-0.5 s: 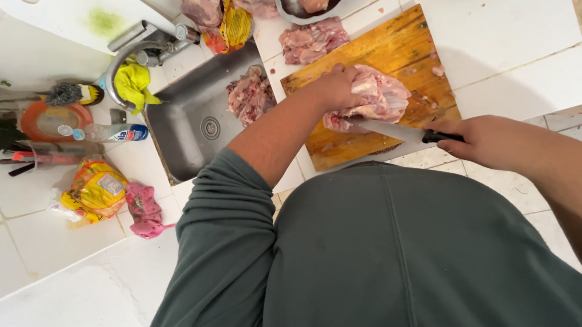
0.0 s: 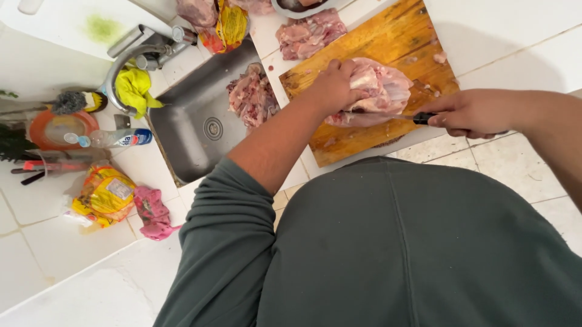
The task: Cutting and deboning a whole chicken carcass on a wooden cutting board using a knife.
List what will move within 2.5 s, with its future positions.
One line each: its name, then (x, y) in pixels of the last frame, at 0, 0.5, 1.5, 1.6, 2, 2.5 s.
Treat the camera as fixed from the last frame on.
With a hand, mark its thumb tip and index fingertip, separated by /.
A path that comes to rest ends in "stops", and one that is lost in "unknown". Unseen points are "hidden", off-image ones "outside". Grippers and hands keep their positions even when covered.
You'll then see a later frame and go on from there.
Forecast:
black-handled kitchen knife: (407, 117) (388, 122) (357, 130) (392, 133) (423, 129) (408, 119)
left hand: (362, 95)/(353, 65) (360, 98)/(349, 68) (369, 89)/(356, 62) (369, 91)/(358, 64) (368, 88)/(369, 63) (368, 84)/(370, 64)
right hand: (439, 121)/(423, 118) (408, 125)/(391, 125) (379, 136)/(377, 136) (417, 146)/(425, 141) (480, 149)/(436, 122) (460, 141)/(420, 117)

